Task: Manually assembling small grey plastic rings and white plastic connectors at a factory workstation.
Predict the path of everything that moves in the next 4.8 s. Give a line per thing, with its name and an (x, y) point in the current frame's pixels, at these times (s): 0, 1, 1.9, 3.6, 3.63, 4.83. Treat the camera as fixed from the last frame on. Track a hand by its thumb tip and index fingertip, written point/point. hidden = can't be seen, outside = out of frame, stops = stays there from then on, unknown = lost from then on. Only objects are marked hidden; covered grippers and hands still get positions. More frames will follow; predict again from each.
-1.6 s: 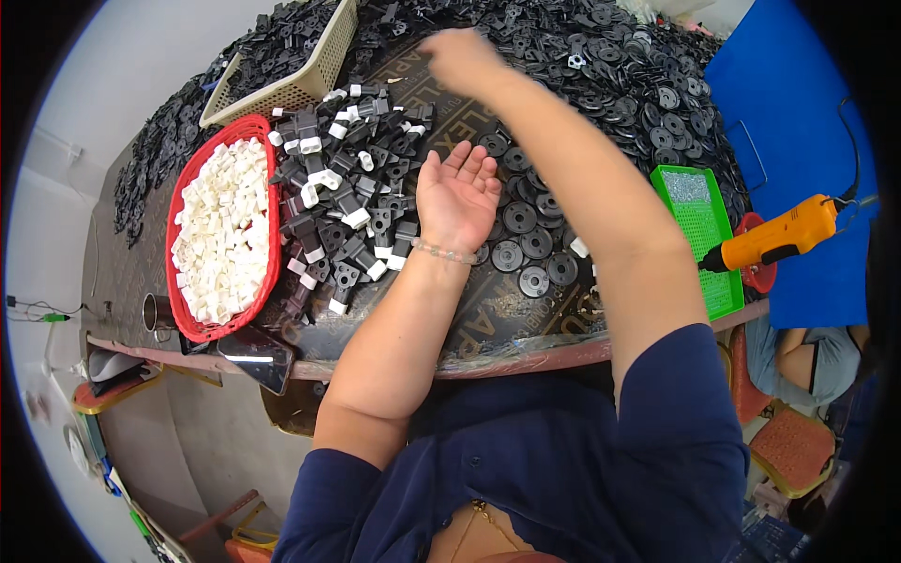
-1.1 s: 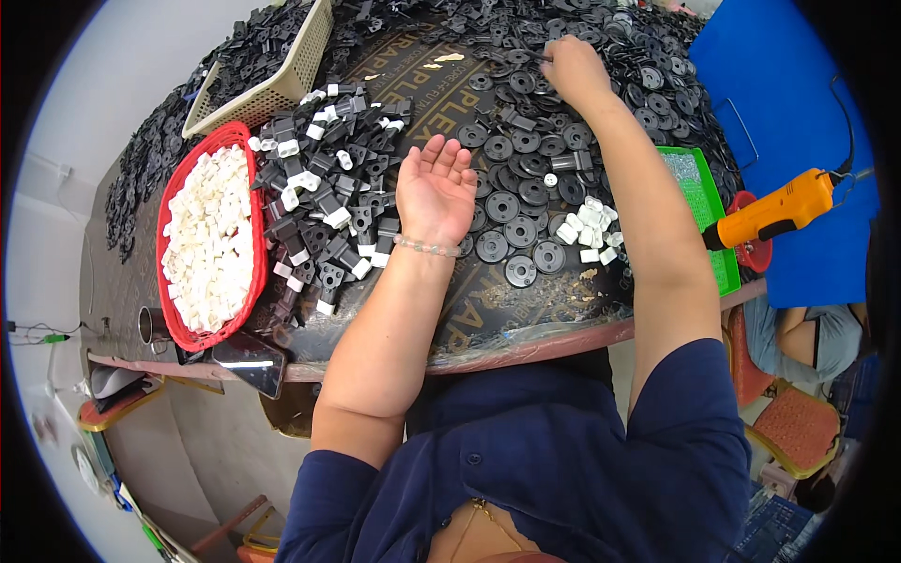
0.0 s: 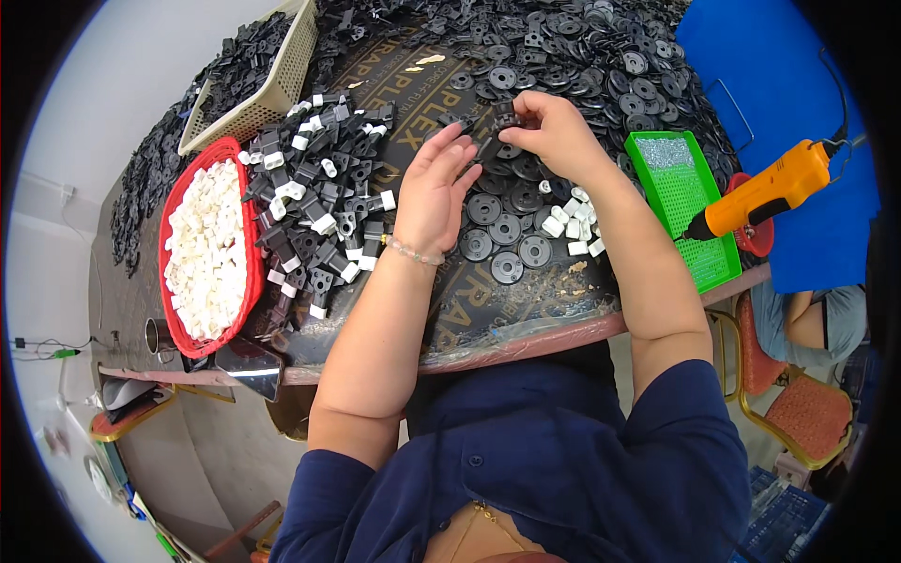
dark grey plastic bracket half: (503, 117) (505, 122) (491, 128) (441, 130) (442, 130) (429, 132)
dark grey plastic bracket half: (469, 128) (488, 134) (480, 141) (443, 133) (444, 133) (432, 134)
white plastic connector: hidden hidden hidden (543, 201) (536, 182) (474, 138)
left hand: (451, 146)/(454, 129) (469, 148)/(482, 138) (457, 143)/(471, 129) (448, 145)/(433, 122) (450, 144)/(433, 121) (440, 143)/(414, 125)
right hand: (506, 141)/(516, 128) (510, 140)/(507, 122) (511, 138)/(492, 96) (553, 211)/(549, 194) (555, 204)/(552, 189) (475, 138)/(466, 127)

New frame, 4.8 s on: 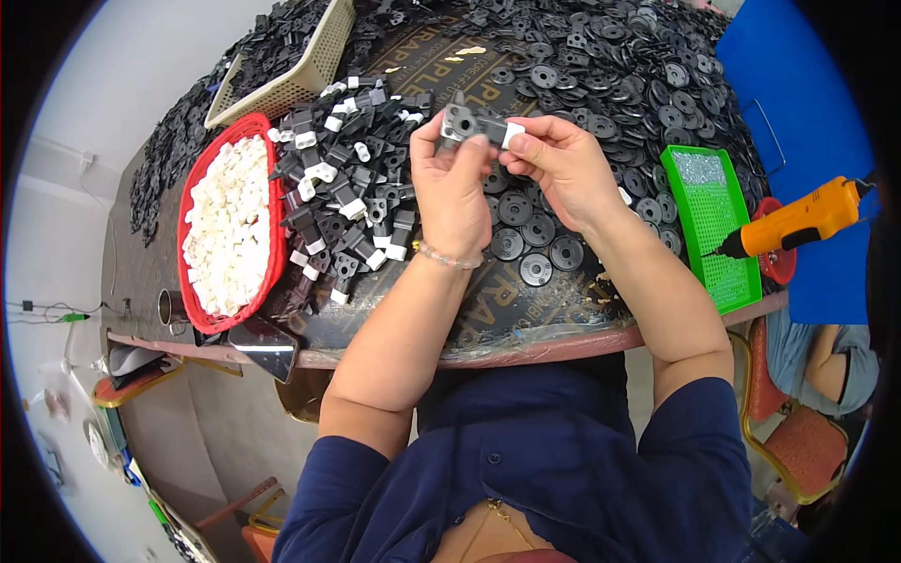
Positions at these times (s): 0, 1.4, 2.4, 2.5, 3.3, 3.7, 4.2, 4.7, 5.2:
dark grey plastic bracket half: hidden hidden (485, 128) (484, 127) (482, 131) (472, 126) (521, 144) (530, 151) (535, 150)
dark grey plastic bracket half: hidden hidden hidden hidden hidden (537, 81) (559, 141) (535, 147) (538, 147)
left hand: (480, 138)/(453, 117) (420, 137)/(439, 130) (491, 141)/(480, 111) (491, 140)/(480, 111) (480, 131)/(477, 112) (473, 131)/(467, 107) (521, 154)/(517, 121) (516, 151)/(520, 137) (522, 158)/(528, 139)
right hand: (516, 137)/(507, 125) (513, 110)/(522, 93) (600, 128)/(599, 112) (593, 123)/(592, 107) (608, 98)/(610, 77) (546, 101)/(550, 96) (558, 157)/(558, 112) (548, 165)/(541, 102) (552, 165)/(548, 102)

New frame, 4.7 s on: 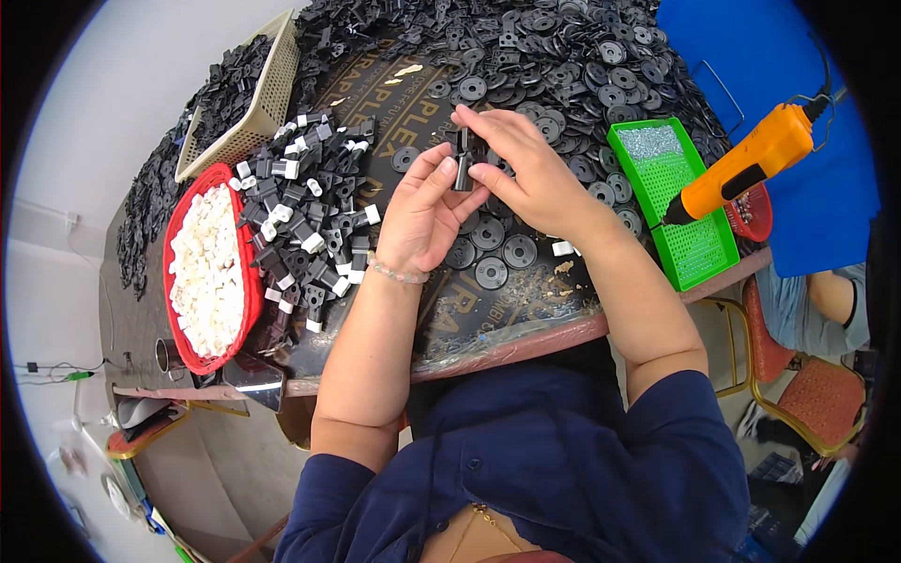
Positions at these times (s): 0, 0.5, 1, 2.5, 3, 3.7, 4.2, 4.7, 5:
dark grey plastic bracket half: (462, 159) (467, 157) (480, 162) (427, 153) (428, 120) hidden hidden hidden hidden
dark grey plastic bracket half: (466, 155) (470, 154) (483, 160) (424, 152) (428, 120) hidden hidden hidden hidden
white plastic connector: hidden hidden hidden (468, 161) (449, 142) hidden hidden hidden hidden
left hand: (448, 162)/(453, 147) (455, 168)/(462, 147) (478, 181)/(477, 168) (449, 162)/(417, 132) (397, 144)/(443, 132) (376, 157)/(414, 143) (391, 165)/(418, 158) unknown
right hand: (481, 169)/(462, 110) (486, 168)/(470, 108) (499, 159)/(489, 136) (475, 156)/(471, 153) (442, 147)/(423, 97) (242, 185)/(233, 144) (447, 53)/(447, 46) (415, 43)/(411, 34) (438, 47)/(439, 41)

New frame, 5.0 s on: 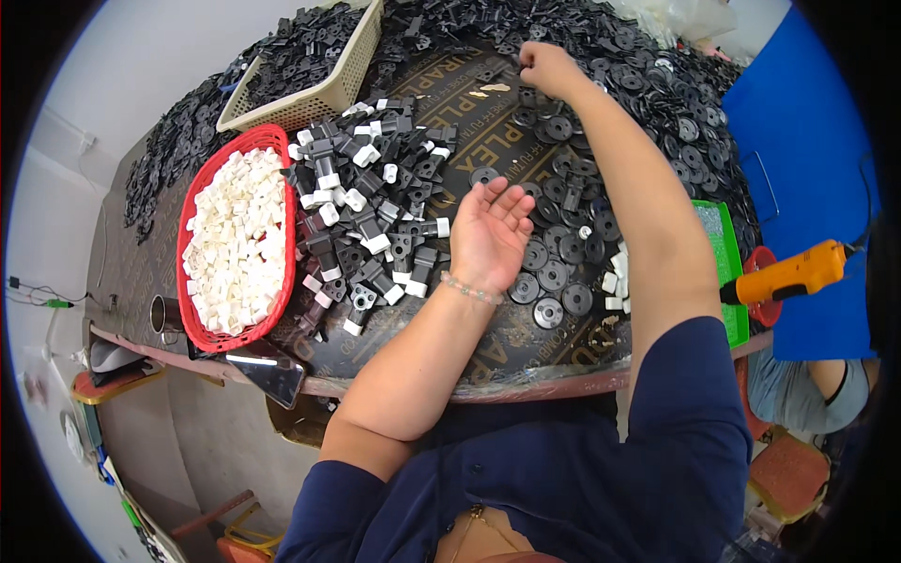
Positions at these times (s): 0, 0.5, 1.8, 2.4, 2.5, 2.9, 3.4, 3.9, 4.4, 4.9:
dark grey plastic bracket half: (518, 59) (582, 129) (632, 175) (675, 154) (680, 151) (700, 161) (693, 168) (681, 174) (691, 170) (678, 163)
left hand: (479, 185)/(502, 185) (510, 177)/(509, 160) (321, 46)/(295, 33) (536, 126)/(529, 95) (552, 131)/(541, 96) (537, 90)/(533, 72) (497, 71)/(477, 47) (433, 58)/(410, 47) (465, 51)/(446, 37) (480, 88)/(474, 68)
right hand: (527, 72)/(529, 67) (591, 129)/(590, 130) (630, 185)/(621, 171) (675, 160)/(682, 125) (681, 160)/(688, 126) (698, 166)/(708, 131) (693, 176)/(703, 139) (679, 183)/(688, 142) (691, 181)/(701, 141) (679, 176)/(686, 136)

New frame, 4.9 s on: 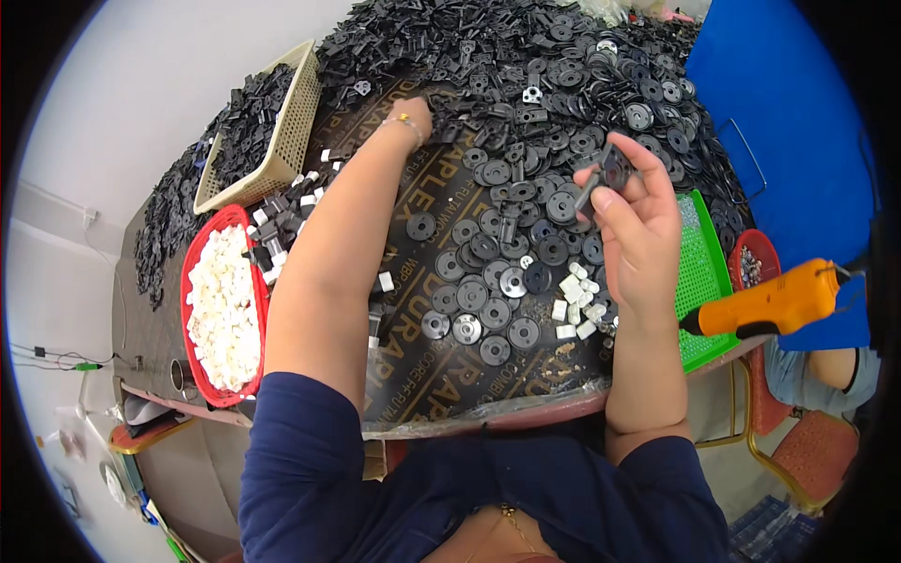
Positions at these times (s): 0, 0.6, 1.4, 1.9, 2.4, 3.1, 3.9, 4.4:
dark grey plastic bracket half: (602, 176) (486, 234) (475, 246) (475, 247) (454, 232) (428, 228) (437, 228) (299, 223)
dark grey plastic bracket half: hidden (463, 236) (469, 250) (470, 249) (454, 235) (431, 230) (437, 231) (299, 224)
white plastic connector: hidden hidden hidden hidden hidden (503, 236) (465, 255) (306, 245)
left hand: (427, 122)/(419, 101) (452, 241)/(468, 209) (472, 268)/(475, 246) (471, 267)/(468, 247) (458, 256)/(456, 243) (435, 242)/(424, 212) (444, 253)/(429, 207) (401, 221)/(437, 210)
right hand: (603, 193)/(611, 139) (492, 251)/(485, 202) (490, 248)/(486, 225) (487, 253)/(486, 233) (534, 252)/(544, 237) (501, 233)/(491, 225) (458, 263)/(460, 215) (305, 266)/(303, 198)

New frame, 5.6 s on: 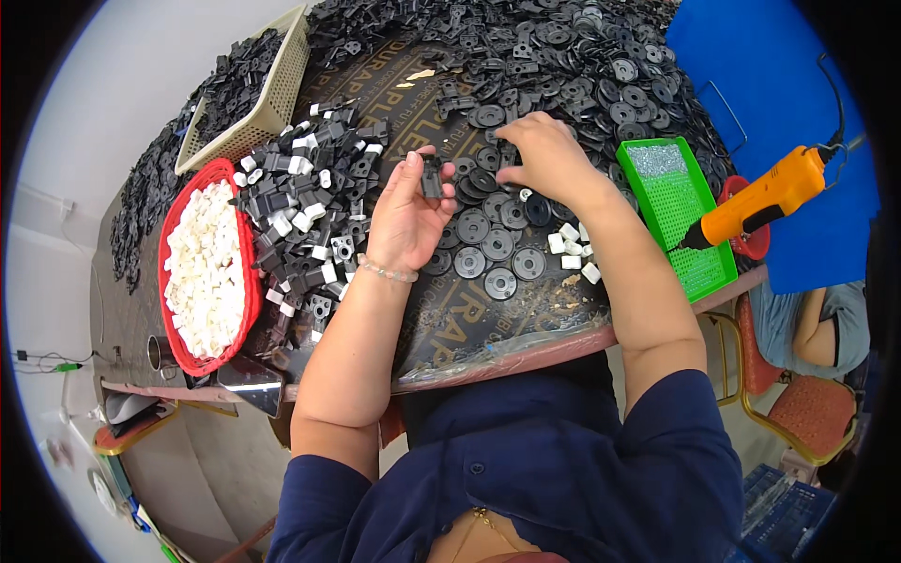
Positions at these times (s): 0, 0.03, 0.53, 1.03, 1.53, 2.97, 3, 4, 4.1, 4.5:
dark grey plastic bracket half: (431, 175) (432, 175) (436, 171) (445, 169) (474, 180) (445, 165) (444, 165) (396, 141) (388, 151) (347, 143)
dark grey plastic bracket half: hidden hidden (519, 96) (466, 135) (479, 171) (442, 164) (441, 164) (396, 141) (388, 151) (347, 143)
white plastic connector: hidden hidden hidden hidden hidden (485, 182) (483, 184) (407, 168) (401, 175) (349, 161)
left hand: (410, 153)/(430, 153) (412, 154)/(431, 153) (419, 163)/(433, 151) (426, 161)/(436, 153) (470, 177)/(484, 158) (458, 176)/(435, 151) (460, 177)/(436, 152) (373, 388)/(359, 362) (381, 411)/(369, 388) (365, 403)/(361, 393)
right hand: (506, 175)/(504, 134) (507, 174)/(504, 134) (515, 106)/(520, 79) (479, 162)/(475, 109) (489, 208)/(484, 147) (491, 193)/(487, 172) (488, 194)/(486, 173) (401, 186)/(376, 125) (397, 196)/(371, 134) (347, 187)/(343, 129)

